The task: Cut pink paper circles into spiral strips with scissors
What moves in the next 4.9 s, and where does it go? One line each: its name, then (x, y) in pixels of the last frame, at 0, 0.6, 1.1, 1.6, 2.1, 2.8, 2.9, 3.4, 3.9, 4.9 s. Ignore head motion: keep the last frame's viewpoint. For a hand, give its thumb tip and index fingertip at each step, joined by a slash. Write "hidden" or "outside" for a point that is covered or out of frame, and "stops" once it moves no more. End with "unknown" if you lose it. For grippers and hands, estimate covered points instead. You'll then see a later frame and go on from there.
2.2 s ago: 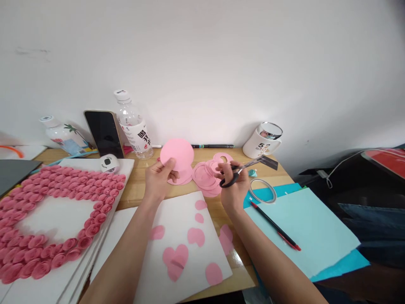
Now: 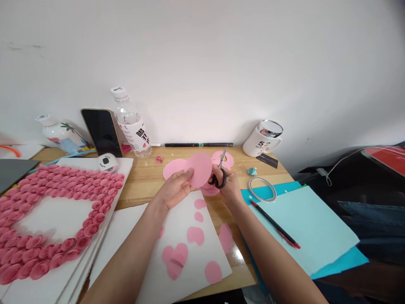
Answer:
pink paper circle: (198, 171) (202, 174) (199, 172) (180, 154) (186, 159) stops
black-handled scissors: (220, 168) (222, 167) (236, 166) (211, 172) (202, 181) stops
pink paper spiral: (209, 185) (211, 187) (216, 178) (220, 171) stops
left hand: (194, 169)/(205, 168) (196, 172)/(203, 174) (194, 170)/(201, 171) (184, 162)/(183, 165) (192, 168)/(187, 176) (191, 169)/(185, 180) (192, 169)/(186, 180) (193, 171)/(187, 181) stops
right hand: (213, 165)/(211, 177) (214, 166)/(212, 172) (228, 160)/(226, 161) (198, 180)/(199, 172) (189, 191)/(192, 183) (186, 194)/(189, 187) (186, 193)/(190, 187) (187, 190)/(191, 188) stops

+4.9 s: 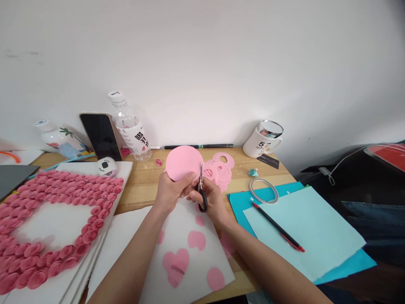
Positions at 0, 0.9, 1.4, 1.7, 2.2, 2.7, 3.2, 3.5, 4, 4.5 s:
left hand: (194, 175)/(189, 184) (196, 176)/(190, 188) (193, 173)/(189, 184) (194, 175)/(189, 187) (197, 178)/(190, 187) (195, 177)/(188, 187) (194, 175)/(188, 187) (195, 177)/(186, 188) (196, 178)/(189, 189) (193, 177)/(182, 189)

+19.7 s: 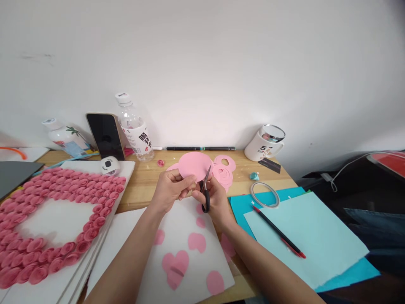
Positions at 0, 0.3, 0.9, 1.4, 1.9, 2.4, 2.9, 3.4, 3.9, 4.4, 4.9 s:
left hand: (198, 178)/(188, 186) (196, 177)/(187, 185) (193, 173)/(186, 182) (199, 179)/(193, 187) (198, 179)/(195, 186) (196, 176)/(190, 185) (196, 178)/(188, 186) (195, 176)/(186, 184) (192, 172)/(186, 181) (198, 179)/(187, 189) (196, 178)/(191, 187)

